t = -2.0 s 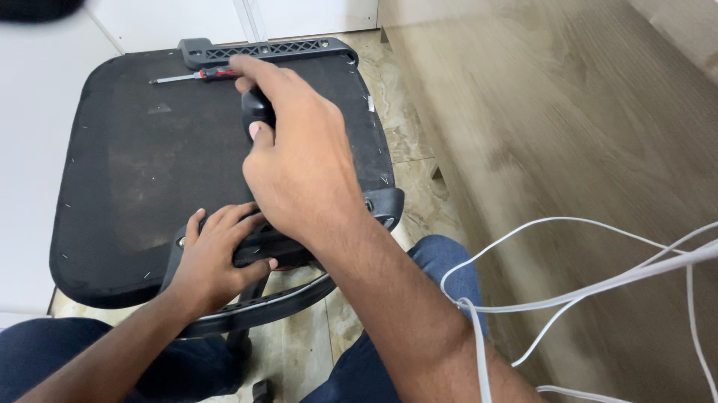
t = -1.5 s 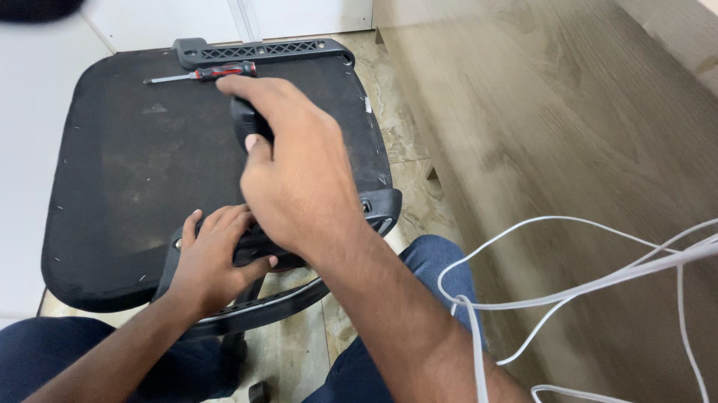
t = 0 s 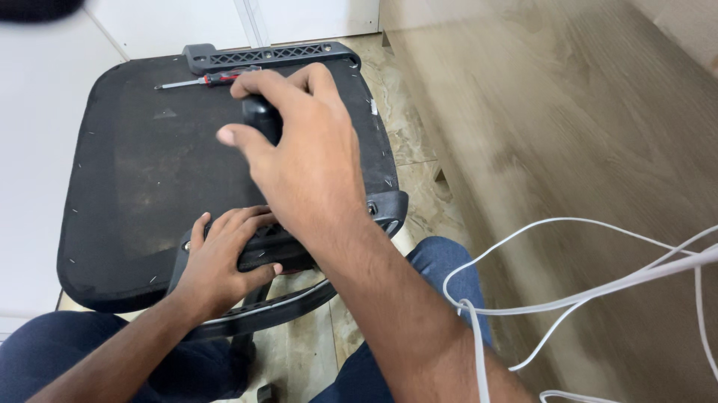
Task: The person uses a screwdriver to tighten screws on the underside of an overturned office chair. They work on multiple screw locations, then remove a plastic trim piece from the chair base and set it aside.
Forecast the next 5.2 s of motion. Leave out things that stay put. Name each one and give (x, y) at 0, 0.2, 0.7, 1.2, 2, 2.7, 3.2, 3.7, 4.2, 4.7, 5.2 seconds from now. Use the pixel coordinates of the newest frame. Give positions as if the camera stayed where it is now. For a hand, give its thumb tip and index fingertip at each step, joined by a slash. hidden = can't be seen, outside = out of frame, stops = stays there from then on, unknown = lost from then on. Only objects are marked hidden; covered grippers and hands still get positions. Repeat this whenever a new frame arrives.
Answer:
black-handled screwdriver: (265, 125) (253, 122) (246, 116) (250, 110) (226, 111) (215, 133) (214, 160) (206, 165) (230, 160) stops
left hand: (277, 274)/(275, 220) (281, 273)/(271, 218) (277, 271)/(269, 219) (277, 242)/(267, 216) (273, 233)/(262, 231) (270, 257)/(253, 246) (272, 264)/(254, 243) (271, 271)/(252, 255) (267, 263)/(250, 251) (272, 267)/(250, 253) (270, 270)/(256, 264)
right hand: (244, 142)/(248, 105) (249, 134)/(222, 81) (243, 123)/(218, 75) (240, 108)/(212, 60) (208, 118)/(195, 68) (207, 134)/(173, 80) (171, 164)/(176, 111) (154, 171)/(177, 122) (184, 169)/(194, 126) (185, 176)/(198, 122) (174, 166)/(190, 132)

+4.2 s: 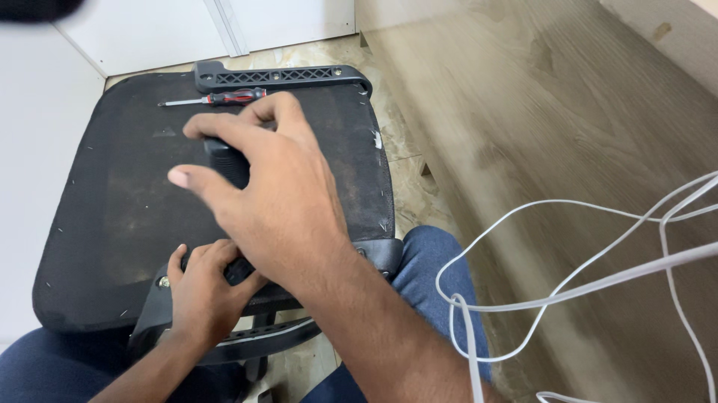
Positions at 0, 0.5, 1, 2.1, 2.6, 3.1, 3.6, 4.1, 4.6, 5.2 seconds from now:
black-handled screwdriver: (233, 170) (236, 170) (231, 172) (224, 177) (218, 176) (209, 165) (218, 157) (234, 159) (210, 163) (216, 174)
left hand: (272, 269)/(254, 257) (276, 271)/(254, 259) (275, 275)/(260, 269) (271, 278)/(251, 273) (267, 274)/(255, 261) (257, 278)/(245, 272) (270, 276)/(256, 271) (272, 273)/(260, 263) (273, 280)/(260, 272) (273, 274)/(257, 269)
right hand: (189, 182)/(197, 139) (191, 188)/(201, 135) (180, 179)/(194, 145) (186, 189)/(192, 141) (180, 181)/(172, 130) (175, 175)/(162, 127) (198, 182)/(186, 136) (217, 170)/(191, 134) (198, 178)/(167, 120) (178, 181)/(185, 132)

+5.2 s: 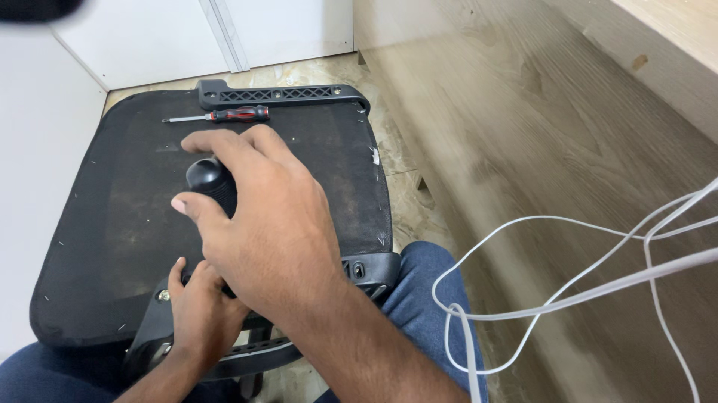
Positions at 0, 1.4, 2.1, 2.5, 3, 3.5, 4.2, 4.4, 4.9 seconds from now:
black-handled screwdriver: (220, 193) (212, 185) (221, 179) (213, 183) (210, 198) (178, 192) (197, 189) (210, 195) (244, 175)
left hand: (270, 288)/(255, 283) (260, 283)/(253, 281) (275, 286)/(261, 281) (271, 287)/(259, 281) (268, 288)/(250, 283) (265, 281)/(252, 260) (255, 284)/(248, 281) (262, 282)/(251, 284) (275, 279)/(248, 272)
right hand: (184, 200)/(192, 153) (174, 202)/(180, 165) (190, 195)/(196, 153) (226, 209)/(187, 177) (163, 222)/(195, 171) (163, 213)/(137, 157) (173, 212)/(187, 159) (179, 215)/(206, 162) (217, 188)/(223, 133)

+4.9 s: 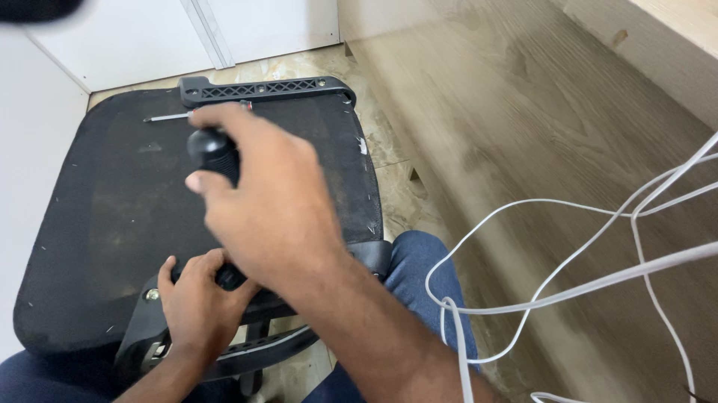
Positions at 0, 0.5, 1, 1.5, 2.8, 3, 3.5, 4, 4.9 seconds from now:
black-handled screwdriver: (222, 165) (290, 172) (273, 187) (225, 185) (210, 169) (219, 178) (209, 191) (203, 192) (204, 204)
left hand: (266, 273)/(239, 267) (266, 274)/(247, 276) (263, 271)/(254, 267) (259, 270)/(247, 266) (260, 275)/(244, 271) (259, 275)/(245, 268) (255, 277)/(244, 273) (253, 277)/(241, 280) (250, 282)/(240, 268)
right hand: (194, 179)/(198, 122) (277, 159)/(301, 114) (254, 180)/(272, 131) (176, 205)/(202, 145) (173, 175)/(195, 127) (179, 189)/(204, 141) (164, 197)/(194, 157) (157, 202)/(178, 158) (158, 215)/(178, 172)

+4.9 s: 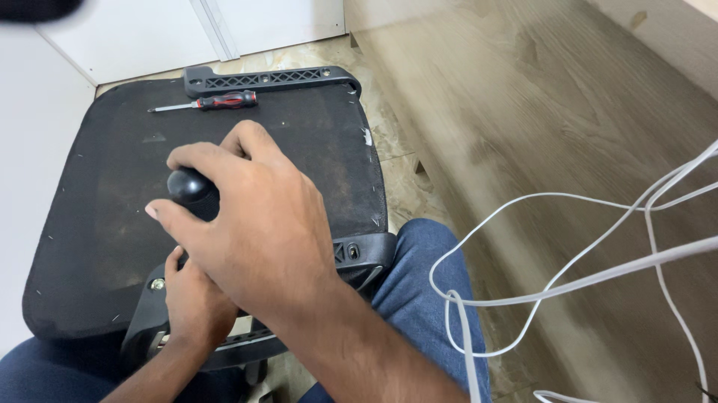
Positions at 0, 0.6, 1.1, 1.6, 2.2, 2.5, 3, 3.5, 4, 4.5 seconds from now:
black-handled screwdriver: (202, 200) (254, 180) (335, 175) (279, 215) (187, 227) (197, 217) (267, 193) (296, 176) (299, 179) (303, 181)
black office chair seat: (212, 198) (212, 198) (212, 198) (212, 198) (212, 198) (207, 201) (227, 191) (235, 177) stops
silver screw: hidden hidden (201, 207) (200, 226) hidden hidden hidden hidden hidden hidden
left hand: (252, 278)/(242, 264) (255, 267)/(247, 257) (202, 219)/(204, 208) (138, 266)/(147, 250) (143, 292)/(149, 288) (157, 290)/(162, 287) (235, 277)/(240, 250) (277, 262)/(278, 241) stops
right hand: (155, 211)/(176, 167) (210, 184)/(237, 148) (372, 164)/(382, 157) (302, 185)/(312, 176) (144, 204)/(201, 202) (157, 185)/(209, 188) (245, 188)/(265, 168) (267, 169)/(290, 153) (277, 174)/(288, 155) (282, 178)/(293, 159)

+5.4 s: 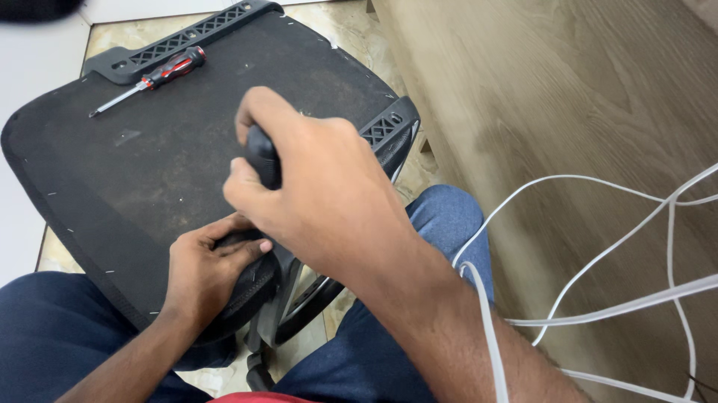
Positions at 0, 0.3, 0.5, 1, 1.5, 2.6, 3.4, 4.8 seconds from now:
black-handled screwdriver: (265, 166) (213, 159) (233, 174) (280, 208) hidden (303, 150) (259, 169) hidden
left hand: (264, 248)/(263, 226) (261, 246)/(259, 231) (266, 250)/(263, 226) (272, 252)/(273, 231) (273, 241)/(263, 233) (255, 231)/(253, 200) (241, 236)/(244, 223) (271, 252)/(266, 229)
right hand: (236, 166)/(256, 145) (195, 186)/(235, 163) (211, 173)/(227, 147) (307, 224)/(287, 207) (230, 178)/(263, 196) (280, 136)/(299, 127) (242, 170)/(265, 158) (273, 219)/(281, 218)

